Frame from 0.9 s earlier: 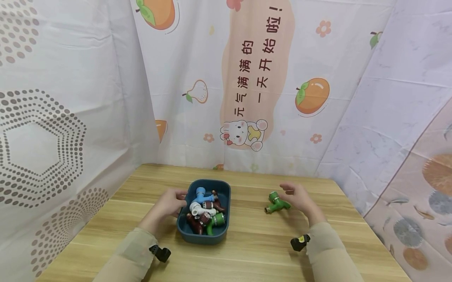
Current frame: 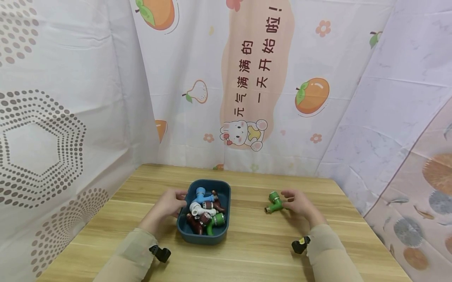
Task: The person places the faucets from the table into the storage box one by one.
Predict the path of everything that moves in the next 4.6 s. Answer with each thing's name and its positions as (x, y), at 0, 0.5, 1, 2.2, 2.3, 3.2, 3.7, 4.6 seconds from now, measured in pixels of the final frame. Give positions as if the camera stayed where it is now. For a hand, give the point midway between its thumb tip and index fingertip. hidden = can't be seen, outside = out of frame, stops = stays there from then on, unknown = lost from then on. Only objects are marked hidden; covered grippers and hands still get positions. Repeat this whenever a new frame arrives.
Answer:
green plastic faucet: (278, 204) (278, 204) (278, 204) (277, 205) (277, 205) (277, 202) (278, 196) (280, 187)
right hand: (282, 201) (283, 204) (282, 206) (283, 208) (283, 208) (283, 205) (284, 199) (286, 190)

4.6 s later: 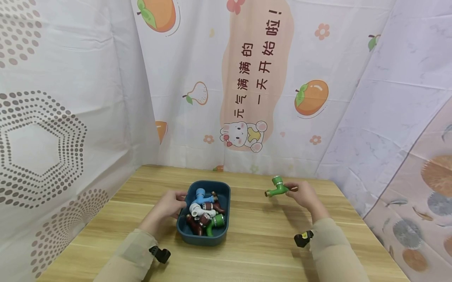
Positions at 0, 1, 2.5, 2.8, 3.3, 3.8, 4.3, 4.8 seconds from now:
green plastic faucet: (280, 188) (272, 187) (250, 183) (244, 183) (233, 184) (225, 186) (217, 189) (216, 191)
right hand: (285, 191) (277, 189) (254, 185) (248, 185) (237, 186) (228, 188) (221, 190) (220, 192)

